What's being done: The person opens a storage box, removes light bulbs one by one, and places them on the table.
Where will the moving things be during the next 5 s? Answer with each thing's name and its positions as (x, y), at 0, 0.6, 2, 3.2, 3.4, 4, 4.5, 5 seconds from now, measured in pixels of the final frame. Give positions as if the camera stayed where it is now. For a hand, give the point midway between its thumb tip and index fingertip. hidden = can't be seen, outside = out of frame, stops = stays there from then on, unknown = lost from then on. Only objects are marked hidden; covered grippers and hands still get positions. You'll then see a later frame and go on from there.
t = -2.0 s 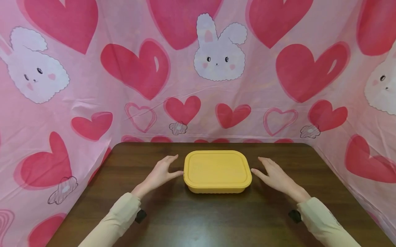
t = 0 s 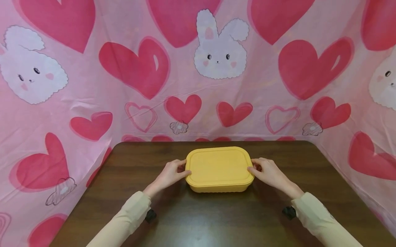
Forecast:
yellow box lid: (220, 166) (218, 164) (168, 168) (135, 177) (134, 180) (136, 186) stops
left hand: (189, 167) (187, 164) (137, 166) (103, 176) (102, 178) (105, 184) (106, 185) (106, 187)
right hand: (250, 169) (249, 169) (198, 178) (163, 184) (162, 188) (162, 200) stops

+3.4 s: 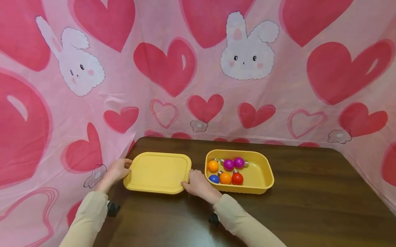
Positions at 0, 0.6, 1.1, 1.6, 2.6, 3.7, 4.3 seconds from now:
yellow box lid: (158, 172) (159, 178) stops
left hand: (128, 168) (130, 173) (131, 175) (131, 177) (143, 166) (198, 160) (210, 168)
right hand: (183, 182) (183, 193) (182, 195) (183, 196) (187, 183) (229, 164) (240, 163)

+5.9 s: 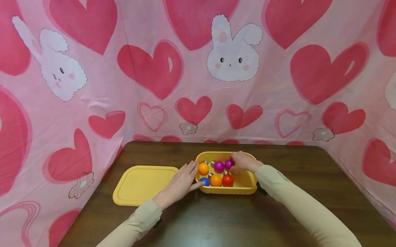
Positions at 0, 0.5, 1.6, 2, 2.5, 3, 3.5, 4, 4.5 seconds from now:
purple light bulb: (230, 164) (230, 167) (233, 166) (239, 163) (249, 158) (265, 159) (276, 165) (279, 170) (278, 171)
right hand: (231, 169) (231, 172) (232, 170) (238, 165) (249, 159) (265, 161) (278, 167) (280, 172) (281, 173)

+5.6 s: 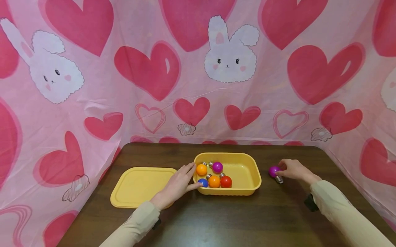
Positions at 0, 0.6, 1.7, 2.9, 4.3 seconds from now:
right hand: (280, 172) (278, 174) (277, 174) (274, 177) (273, 176)

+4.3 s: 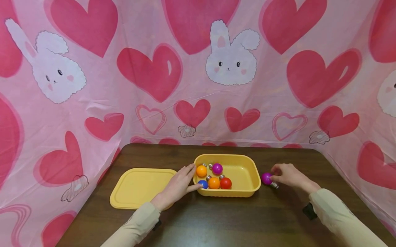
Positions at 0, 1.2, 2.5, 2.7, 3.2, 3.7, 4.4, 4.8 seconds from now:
red light bulb: (226, 183) (226, 183) (225, 182) (225, 182) (227, 180) (234, 175) (249, 168) (258, 166)
right hand: (273, 178) (247, 172) (224, 186) (224, 187) (226, 184) (233, 179) (248, 172) (257, 168)

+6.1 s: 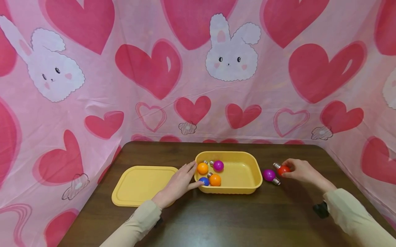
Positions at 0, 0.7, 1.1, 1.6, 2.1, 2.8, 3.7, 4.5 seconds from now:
red light bulb: (283, 170) (286, 178) stops
right hand: (285, 174) (289, 180) (289, 181) (288, 181) (289, 180) (289, 181) (283, 171) (255, 161)

